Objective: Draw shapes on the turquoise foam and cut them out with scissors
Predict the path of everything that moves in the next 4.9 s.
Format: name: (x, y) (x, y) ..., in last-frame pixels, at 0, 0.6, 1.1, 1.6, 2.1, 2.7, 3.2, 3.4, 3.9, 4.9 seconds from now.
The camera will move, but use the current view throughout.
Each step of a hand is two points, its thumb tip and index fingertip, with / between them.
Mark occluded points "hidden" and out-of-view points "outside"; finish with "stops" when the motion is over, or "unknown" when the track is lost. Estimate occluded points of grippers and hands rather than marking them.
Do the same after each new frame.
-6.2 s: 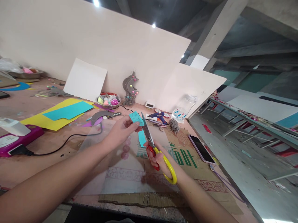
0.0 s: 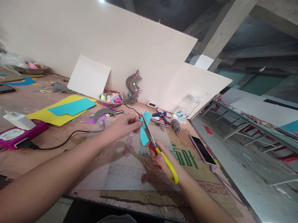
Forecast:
small turquoise foam strip: (147, 118) (145, 119) (141, 122) (142, 120) (147, 126) (141, 122) (141, 124) (142, 126) (141, 123) (143, 120)
left hand: (143, 123)/(138, 128) (144, 123)/(139, 129) (146, 128)/(142, 135) (142, 116)/(139, 123) (146, 122)/(141, 125) (144, 123)/(136, 128) (143, 127)/(139, 130) (144, 127)/(141, 131) (145, 126)/(138, 130) (146, 125)/(139, 131)

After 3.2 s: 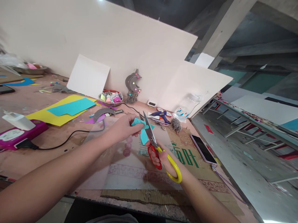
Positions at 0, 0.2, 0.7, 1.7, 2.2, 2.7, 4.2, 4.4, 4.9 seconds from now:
small turquoise foam strip: (141, 123) (142, 125) (141, 122) (143, 119) (143, 118) (143, 118) (147, 116) (147, 116) (150, 119)
left hand: (143, 126)/(139, 130) (144, 126)/(141, 131) (144, 125)/(138, 129) (145, 124)/(138, 131) (144, 123)/(139, 129) (143, 122)/(138, 127) (147, 121)/(141, 125) (146, 122)/(140, 126) (146, 125)/(142, 130)
right hand: (163, 153)/(147, 149) (161, 153)/(148, 148) (160, 152)/(147, 147) (159, 150)/(149, 148) (159, 150)/(149, 146) (158, 150)/(148, 147) (157, 150)/(148, 147) (158, 152)/(147, 146) (160, 151)/(148, 145)

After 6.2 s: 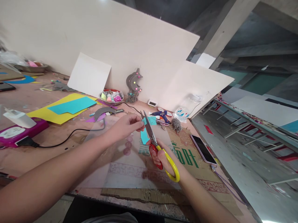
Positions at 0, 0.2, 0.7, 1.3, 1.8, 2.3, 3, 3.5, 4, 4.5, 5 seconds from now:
scissors with yellow and red handles: (156, 145) (156, 145) (156, 145) (156, 145) (156, 145) (155, 145) (164, 138) (163, 138) (162, 140) (161, 141) (167, 137)
small turquoise foam strip: (151, 121) (151, 121) (149, 122) (149, 122) (148, 122) (148, 124) (156, 126) (156, 126) (156, 126) (156, 126) (158, 124)
left hand: (146, 123)/(141, 127) (146, 123)/(141, 127) (145, 122)/(140, 125) (145, 120)/(139, 125) (144, 121)/(139, 125) (143, 120)/(139, 125) (127, 112)/(124, 114) (131, 115)/(128, 117) unknown
right hand: (159, 150)/(149, 147) (159, 150)/(148, 146) (158, 150)/(147, 147) (158, 151)/(148, 147) (157, 150)/(148, 147) (153, 146)/(149, 146) (158, 139)/(160, 135) (157, 140)/(159, 135) (156, 143)/(158, 137) (156, 143)/(158, 138) (159, 139)/(162, 134)

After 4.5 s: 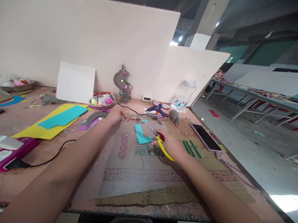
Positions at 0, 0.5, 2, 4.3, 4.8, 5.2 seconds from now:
scissors with yellow and red handles: (158, 137) (163, 132) (156, 135) (151, 143) stops
left hand: (124, 118)/(124, 118) (144, 123)/(144, 121) (127, 111)/(126, 118) (139, 121)/(134, 126) stops
right hand: (152, 140)/(155, 134) (155, 135)/(158, 129) (154, 141)/(151, 136) (149, 147)/(143, 144) stops

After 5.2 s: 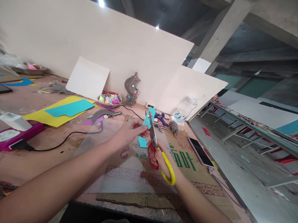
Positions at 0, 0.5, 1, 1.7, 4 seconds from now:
small turquoise foam strip: (149, 117) (149, 118) (149, 118) (149, 118) (156, 126)

